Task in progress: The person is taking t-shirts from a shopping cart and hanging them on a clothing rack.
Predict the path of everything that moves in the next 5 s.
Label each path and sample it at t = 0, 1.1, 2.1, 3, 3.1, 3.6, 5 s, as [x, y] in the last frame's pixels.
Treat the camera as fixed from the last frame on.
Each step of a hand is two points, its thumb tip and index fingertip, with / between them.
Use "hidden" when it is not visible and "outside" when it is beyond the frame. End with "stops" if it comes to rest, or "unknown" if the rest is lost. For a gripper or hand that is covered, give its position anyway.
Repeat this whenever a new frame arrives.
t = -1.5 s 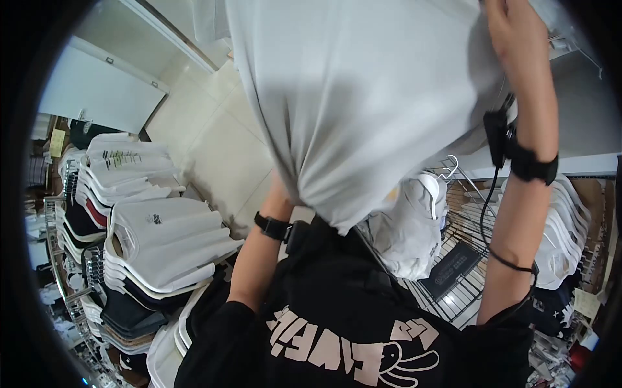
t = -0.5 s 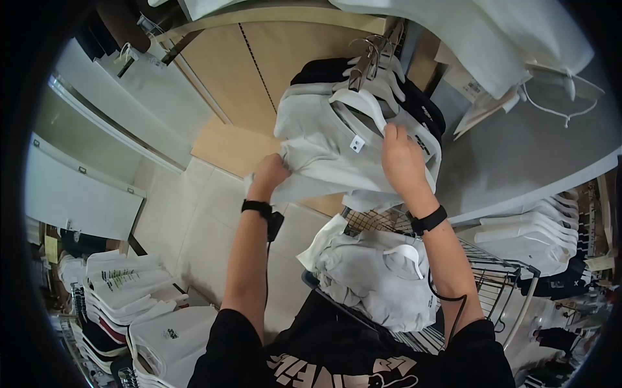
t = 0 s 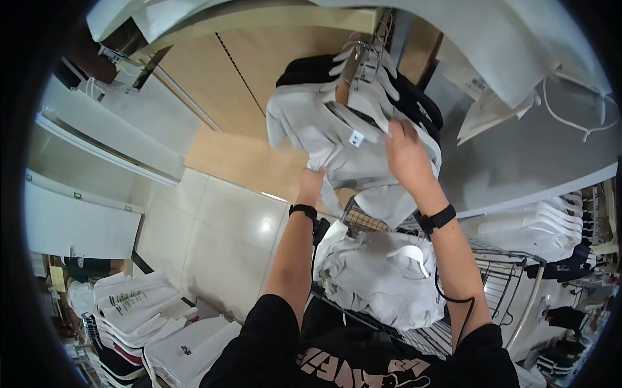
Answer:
light gray t-shirt on hanger: [345, 155] [303, 102] [303, 102] [303, 102] [303, 102] hidden hidden
light gray t-shirt on hanger: [377, 276] [387, 295] [176, 225] [314, 171] [315, 169] [338, 156] [351, 169]
left hand: [327, 168]/[315, 171] [313, 279]/[309, 269] [242, 211]/[239, 195] [312, 179]/[308, 175] [316, 181]/[311, 176] [327, 201]/[326, 198] [314, 262]/[312, 265]
right hand: [393, 139]/[395, 124] [424, 277]/[429, 271] [229, 224]/[216, 170] [376, 155]/[379, 142] [375, 150]/[377, 138] [377, 134]/[383, 121] [433, 248]/[434, 241]

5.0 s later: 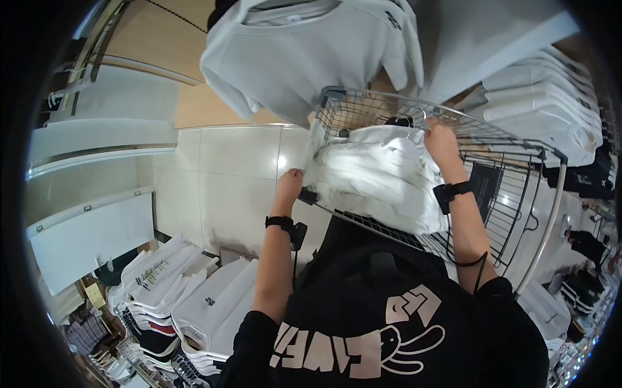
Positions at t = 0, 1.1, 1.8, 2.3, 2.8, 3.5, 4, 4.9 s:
cream white t-shirt on hanger: [379, 179] [389, 199] [319, 271] [161, 236] [77, 206] [183, 176] [200, 141] [135, 83]
left hand: [299, 168]/[299, 172] [302, 199]/[298, 191] [297, 210]/[294, 200] [267, 182]/[250, 163] [214, 173]/[213, 153] [218, 206]/[221, 206] [230, 187]/[234, 187] [177, 127]/[178, 128]
right hand: [427, 129]/[428, 121] [428, 185]/[434, 181] [452, 125]/[451, 100] unknown

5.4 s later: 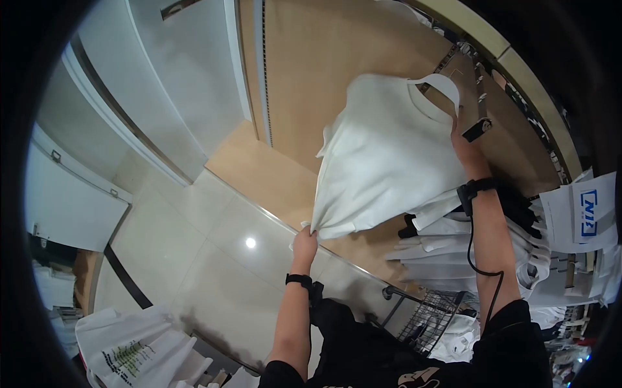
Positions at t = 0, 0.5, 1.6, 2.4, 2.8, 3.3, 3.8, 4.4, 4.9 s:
cream white t-shirt on hanger: [389, 155] [371, 159] [494, 297] stops
cream white t-shirt on hanger: [457, 338] [457, 338] [457, 338] [441, 357] [440, 362] [439, 366] [455, 359] [511, 365] [388, 249]
wire shopping cart: [447, 325] [447, 325] [447, 325] [447, 325] [443, 340] [444, 341] [450, 337] [436, 336] [436, 336]
left hand: [316, 229]/[313, 225] [306, 258]/[305, 259] [396, 366]/[394, 363] [408, 343]/[401, 335] [400, 339]/[395, 336] [398, 342]/[392, 340] [398, 339]/[393, 337] [494, 323]/[500, 306] [352, 254]/[361, 246]
right hand: [457, 118]/[458, 106] [450, 123]/[456, 110] [461, 342]/[465, 338] [467, 359]/[471, 358] [464, 366]/[468, 365] [462, 368]/[467, 368] [482, 358]/[487, 357] unknown

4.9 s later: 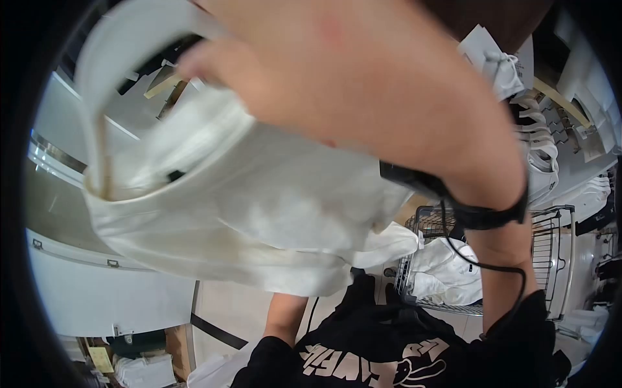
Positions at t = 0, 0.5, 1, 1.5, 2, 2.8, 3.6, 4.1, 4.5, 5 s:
cream white t-shirt on hanger: [262, 209] [330, 233] [370, 181] [371, 164] [363, 162] stops
cream white t-shirt on hanger: [447, 272] [447, 272] [447, 272] [447, 272] [447, 272] [447, 272] [472, 272] [400, 255] [351, 240] [305, 226]
left hand: [307, 221]/[317, 215] [316, 246]/[323, 243] [365, 204]/[372, 203] [359, 202]/[370, 199] [345, 201]/[355, 197] [341, 251]/[347, 253] [396, 288]/[396, 283] unknown
right hand: [245, 62]/[261, 37] [388, 167]/[394, 155] [426, 126]/[430, 118] [403, 95]/[411, 89] [385, 88]/[391, 79] [470, 233]/[474, 230] [508, 252]/[510, 242] unknown

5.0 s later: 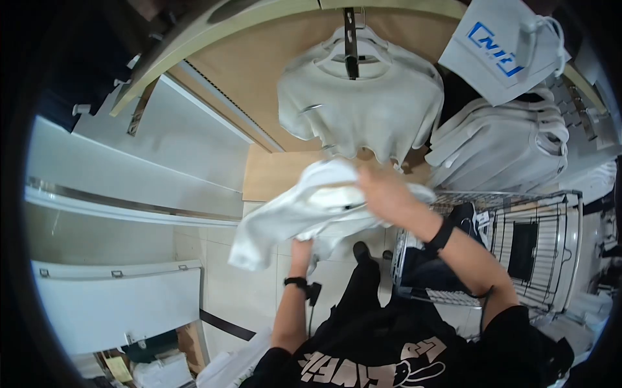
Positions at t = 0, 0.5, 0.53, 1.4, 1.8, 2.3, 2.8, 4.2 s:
cream white t-shirt on hanger: [316, 213] [369, 140] [366, 136] [355, 130] [351, 119] stops
black t-shirt with white trim: [437, 267] [437, 267] [437, 267] [437, 267] [437, 267] [437, 267] [441, 266] [482, 183]
left hand: [311, 236]/[308, 229] [346, 191]/[344, 187] [345, 189]/[343, 185] [329, 187]/[329, 190] [345, 241]/[346, 243] [389, 249]/[392, 246] [407, 286]/[408, 283] [408, 258]/[374, 239]
right hand: [359, 181]/[363, 170] [400, 79]/[403, 69] [397, 75]/[399, 64] [388, 77]/[387, 67] [435, 93]/[430, 81] [485, 235]/[489, 230] [465, 254]/[468, 245] unknown

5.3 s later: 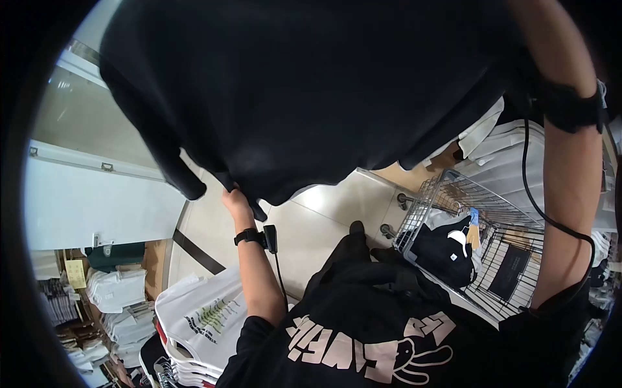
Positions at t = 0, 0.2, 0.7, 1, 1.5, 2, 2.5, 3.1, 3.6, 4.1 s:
black t-shirt with white trim: [311, 97] [313, 122] [334, 143] [403, 138] [416, 114] [397, 109] stops
black t-shirt with tags: [442, 254] [442, 254] [442, 254] [442, 254] [442, 254] [442, 254] [440, 255] [436, 252] [437, 255] [460, 258]
left hand: [238, 186]/[238, 178] [260, 181]/[243, 175] [394, 156]/[382, 137] [411, 145]/[408, 134] [421, 129]/[413, 134] [398, 158]/[397, 160] [368, 237]/[366, 239] [380, 272]/[379, 273] [374, 286]/[373, 287] [369, 274]/[369, 276]

